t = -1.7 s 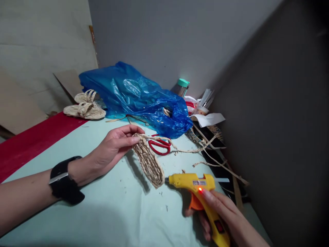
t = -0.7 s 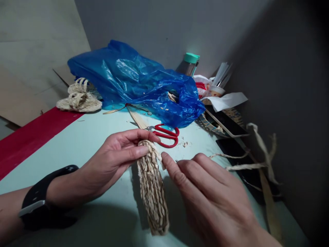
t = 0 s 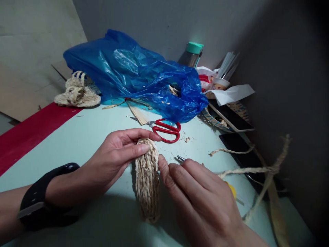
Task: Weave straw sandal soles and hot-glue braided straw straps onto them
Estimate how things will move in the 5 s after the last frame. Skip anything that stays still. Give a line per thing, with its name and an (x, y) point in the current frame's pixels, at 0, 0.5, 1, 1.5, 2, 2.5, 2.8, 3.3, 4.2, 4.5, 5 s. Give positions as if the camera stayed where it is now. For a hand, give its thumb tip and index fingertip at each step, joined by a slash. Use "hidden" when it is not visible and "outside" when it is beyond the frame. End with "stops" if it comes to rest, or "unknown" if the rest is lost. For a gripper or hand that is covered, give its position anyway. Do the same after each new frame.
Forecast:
woven straw sole with trailing braid: (147, 180) (146, 178) (144, 176) (146, 168) (150, 163) (159, 168) (160, 172) (167, 176) (168, 176) (165, 176) (169, 181)
left hand: (155, 146)/(160, 140) (154, 144)/(156, 131) (153, 144)/(158, 129) (149, 138)/(152, 124) (150, 135)/(151, 122) (150, 138)/(163, 129) (148, 170)/(168, 146) (148, 162)/(164, 157) (150, 162)/(168, 160) (148, 160)/(166, 163) (149, 165)/(168, 164)
right hand: (170, 183)/(157, 164) (168, 179)/(155, 158) (155, 189)/(148, 162) (135, 203)/(152, 152) (151, 182)/(155, 146) (161, 185)/(165, 147) (164, 190)/(163, 155) (171, 186)/(185, 129) (201, 167)/(199, 139) (198, 172)/(191, 142) (196, 168)/(194, 148)

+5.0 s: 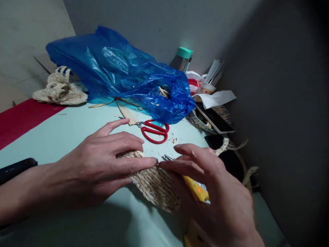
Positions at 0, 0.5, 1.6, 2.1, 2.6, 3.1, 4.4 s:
woven straw sole with trailing braid: (151, 180) (145, 161) (127, 128) (128, 112) (129, 120) (128, 132) (150, 189)
left hand: (133, 165)/(152, 164) (132, 158)/(150, 150) (119, 128)/(132, 114) (115, 121)/(126, 89) (114, 128)/(121, 100) (110, 139)/(119, 112) (127, 179)/(166, 171)
right hand: (177, 168)/(173, 148) (173, 168)/(158, 141) (299, 125)/(270, 130) (309, 117)/(253, 124) (289, 137)/(261, 125) (217, 140)/(196, 147) (187, 185)/(174, 166)

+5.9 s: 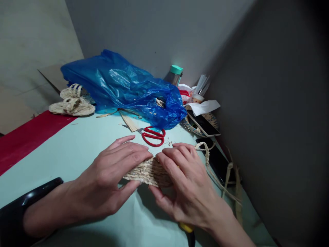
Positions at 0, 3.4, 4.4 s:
woven straw sole with trailing braid: (149, 172) (143, 129) (159, 150)
left hand: (137, 172)/(152, 158) (141, 128)/(136, 126) (150, 144)/(156, 145)
right hand: (151, 185)/(155, 165) (221, 184)/(215, 205) (211, 173)/(209, 194)

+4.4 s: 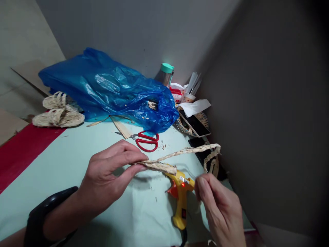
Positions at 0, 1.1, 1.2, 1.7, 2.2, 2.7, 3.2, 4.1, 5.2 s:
woven straw sole with trailing braid: (152, 166) (157, 198) (157, 200) (154, 197) (147, 176) (154, 169) (159, 155) (166, 166) (153, 151)
left hand: (142, 160)/(148, 162) (150, 181)/(158, 187) (151, 184)/(159, 191) (153, 187)/(156, 192) (151, 168)/(150, 149) (121, 130)/(114, 133) (137, 145)/(131, 155) (150, 156)/(154, 151) (157, 158)/(157, 147)
right hand: (199, 180)/(198, 199) (184, 209)/(164, 207) (181, 192)/(166, 202) (147, 139)/(151, 157) (156, 170)/(153, 161) (165, 157)/(161, 150) (173, 138)/(167, 133) (180, 143)/(173, 136) (161, 162)/(159, 145)

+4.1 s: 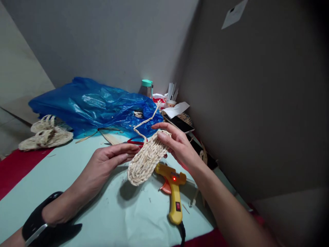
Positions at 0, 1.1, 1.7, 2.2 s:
woven straw sole with trailing braid: (149, 157) (135, 146) (134, 153) (138, 150)
left hand: (135, 153)/(139, 149) (140, 152)/(142, 145) (139, 155)/(138, 150) (142, 157)/(140, 156)
right hand: (156, 133)/(152, 130) (140, 151)/(141, 140) (155, 138)/(157, 150) (140, 148)/(142, 156)

